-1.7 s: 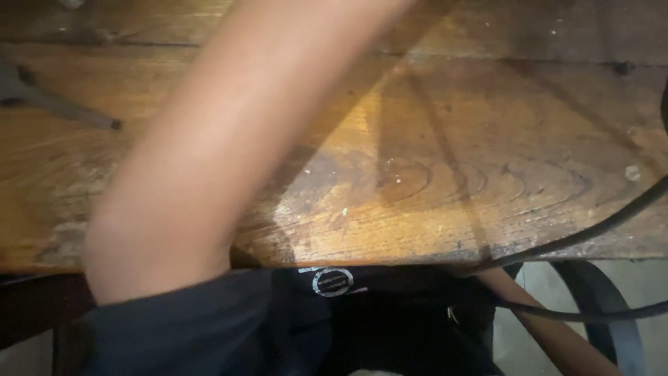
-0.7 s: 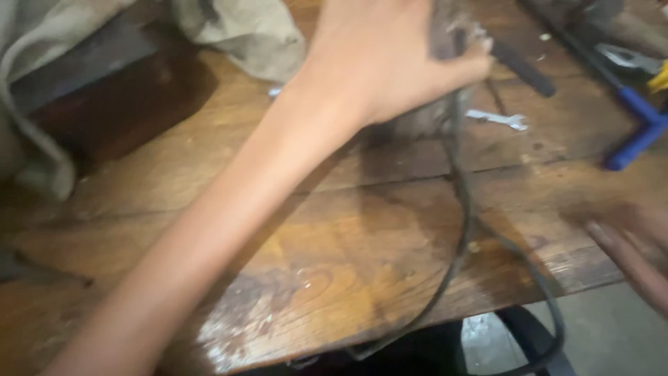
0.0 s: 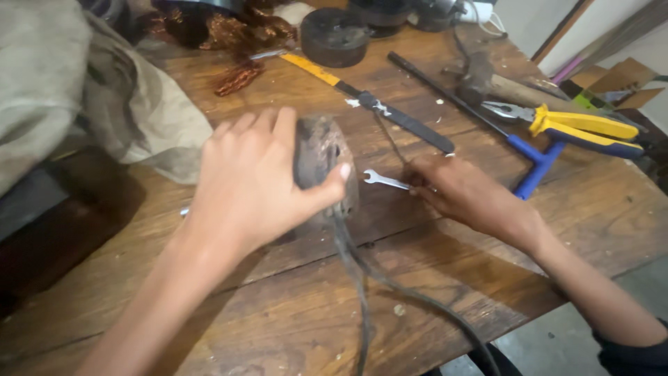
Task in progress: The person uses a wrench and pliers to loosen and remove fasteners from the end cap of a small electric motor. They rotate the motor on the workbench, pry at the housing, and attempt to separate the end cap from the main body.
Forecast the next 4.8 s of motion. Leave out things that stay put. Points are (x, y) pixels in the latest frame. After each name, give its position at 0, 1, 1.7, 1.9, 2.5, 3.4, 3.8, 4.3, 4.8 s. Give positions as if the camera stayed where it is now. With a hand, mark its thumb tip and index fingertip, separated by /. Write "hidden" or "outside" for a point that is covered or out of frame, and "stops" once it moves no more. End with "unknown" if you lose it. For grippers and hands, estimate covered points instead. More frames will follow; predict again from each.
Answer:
black electric motor with cord: (303, 172) (291, 189) (273, 165) (281, 160) (312, 182) (315, 160) (305, 160) (313, 154) (315, 153)
silver open-ended wrench: (395, 184) (411, 172) (368, 179) (362, 174) (397, 152) (354, 121) (403, 153) (381, 132) (381, 133)
left hand: (342, 170)/(281, 133) (284, 255)/(271, 134) (260, 208)/(213, 116) (278, 185)/(214, 168) (265, 144)/(260, 214) (338, 132)/(303, 103) (298, 119)/(290, 111) (298, 127)/(293, 106) (305, 125)/(299, 104)
right hand: (415, 194)/(411, 183) (422, 186)/(414, 171) (357, 213)/(356, 197) (354, 203)/(354, 197) (382, 180)/(385, 182) (380, 160)/(364, 142) (419, 159)/(402, 145) (392, 140)/(393, 146) (397, 141)/(411, 151)

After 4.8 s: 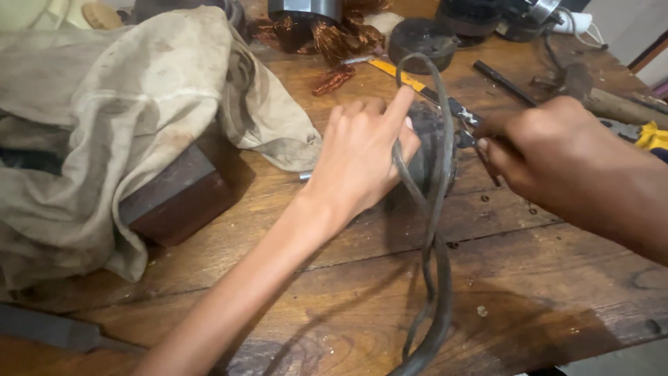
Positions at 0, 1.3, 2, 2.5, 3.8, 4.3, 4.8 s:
black electric motor with cord: (409, 155) (421, 172) (403, 150) (389, 135) (416, 174) (415, 176) (419, 184)
silver open-ended wrench: (475, 140) (470, 180) (455, 145) (466, 109) (504, 144) (475, 140) (480, 160)
left hand: (403, 128)/(399, 107) (405, 133)/(389, 125) (390, 102)/(377, 95) (378, 81)/(365, 77) (414, 141)/(380, 119) (415, 147)/(383, 117) (413, 167)/(390, 117)
right hand: (494, 149)/(506, 160) (483, 211)/(490, 226) (467, 170)/(474, 174) (440, 106)/(451, 110) (508, 147)/(500, 129) (503, 153)/(518, 147) (507, 187)/(506, 182)

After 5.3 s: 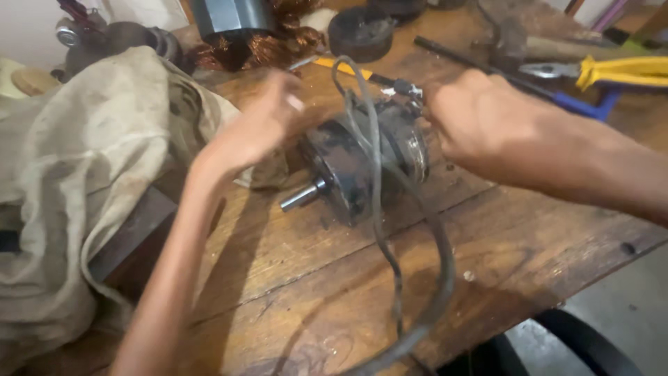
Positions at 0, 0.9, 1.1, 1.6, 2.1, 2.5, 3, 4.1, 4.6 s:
black electric motor with cord: (363, 162) (377, 150) (381, 152) (383, 150) (386, 149) (379, 143) stops
silver open-ended wrench: (420, 107) (440, 107) stops
yellow-handled pliers: (595, 72) (595, 72) (595, 72) (590, 78) (615, 38) (509, 17) (484, 57) (504, 55) outside
left hand: (320, 89)/(311, 74) (387, 181)/(364, 122) (392, 178)/(368, 115) (393, 173)/(379, 102) (394, 181)/(385, 106) (397, 165)/(377, 88) (394, 167)/(379, 83) (389, 150)/(375, 80) (388, 154)/(376, 92)
right hand: (425, 123)/(423, 111) (469, 76)/(506, 61) (527, 87)/(548, 16) (568, 113)/(575, 55) (572, 80)/(602, 21) (535, 8)/outside (521, 39)/outside (550, 50)/outside (531, 30)/outside

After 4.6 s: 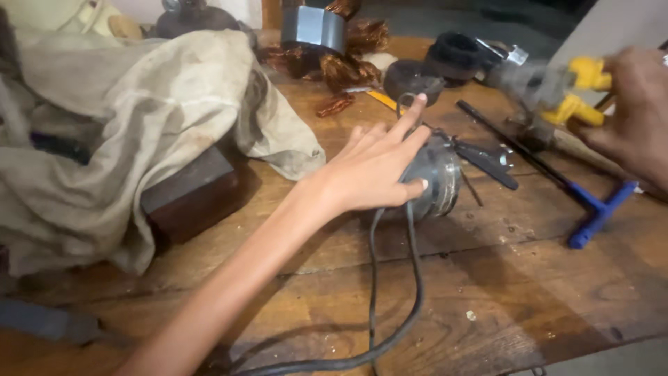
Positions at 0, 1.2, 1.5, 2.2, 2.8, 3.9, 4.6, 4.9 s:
black electric motor with cord: (415, 180) (414, 180) (413, 181) (415, 185) (418, 181) (418, 193) (418, 204) (420, 199)
silver open-ended wrench: (482, 153) (482, 153) (482, 153) (482, 153) (484, 160) (485, 203) (476, 197) (472, 191)
yellow-handled pliers: (574, 92) (580, 102) (560, 61) (536, 198) (543, 201) stops
left hand: (419, 189)/(421, 133) (417, 189)/(420, 131) (414, 189)/(417, 134) (418, 212)/(427, 144) (432, 214)/(441, 138) (438, 236)/(461, 150) (434, 236)/(439, 146) (438, 230)/(439, 145)
right hand: (563, 123)/(599, 88) (560, 119)/(570, 83) (534, 99)/(571, 64) (524, 226)/(558, 196) (492, 167)/(500, 163) (486, 228)/(505, 235) (500, 252)/(514, 244) (506, 247)/(508, 228)

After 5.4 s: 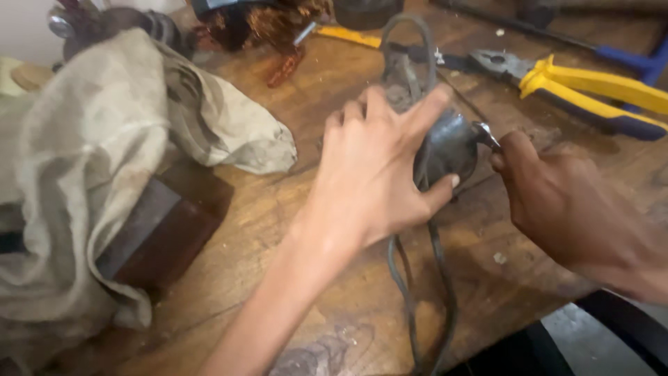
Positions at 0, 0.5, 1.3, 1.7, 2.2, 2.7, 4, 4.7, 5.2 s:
black electric motor with cord: (423, 151) (386, 131) (380, 115) (381, 121) (381, 122) (377, 127) (379, 130) stops
silver open-ended wrench: (491, 139) (434, 69) (449, 26) (450, 122) stops
yellow-handled pliers: (564, 86) hidden hidden (552, 83) outside outside (536, 7) (522, 61) (506, 112)
left hand: (445, 181)/(441, 84) (400, 118)/(369, 36) (399, 100)/(431, 39) (393, 112)/(424, 41) (380, 108)/(377, 55) (368, 103)/(374, 58) (370, 86)/(381, 47) (366, 81)/(381, 48) (368, 79)/(383, 48)
right hand: (499, 173)/(515, 174) (480, 83)/(501, 93) (474, 49)/(488, 73) (542, 124)/(555, 54) (563, 43)/outside (510, 26)/outside (530, 41)/outside (541, 83)/(549, 29) (523, 105)/(544, 66)

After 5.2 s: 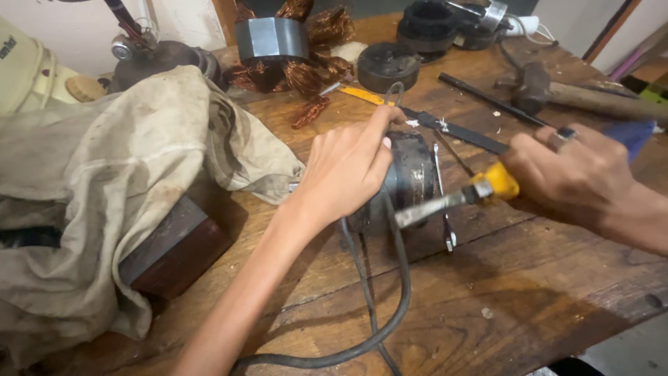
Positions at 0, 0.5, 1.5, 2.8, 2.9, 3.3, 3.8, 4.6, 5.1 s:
silver open-ended wrench: (444, 198) (444, 198) (452, 208) (467, 196) (454, 195) (434, 150) (462, 148) (432, 149) (465, 184)
yellow-handled pliers: (496, 184) (565, 141) (552, 152) stops
left hand: (380, 140)/(396, 117) (390, 159)/(399, 130) (408, 175)/(412, 143) (409, 171)/(412, 143) (411, 169)/(411, 140) (412, 175)/(412, 147) (410, 178)/(412, 154) (414, 175)/(415, 149) (416, 175)/(414, 151)
right hand: (511, 179)/(530, 149) (534, 158)/(579, 133) (470, 226)/(469, 234) (522, 208)/(530, 201) (487, 222)/(501, 210) (441, 141)/(423, 126) (518, 150)/(509, 119) (429, 132)/(412, 119) (519, 205)/(531, 188)

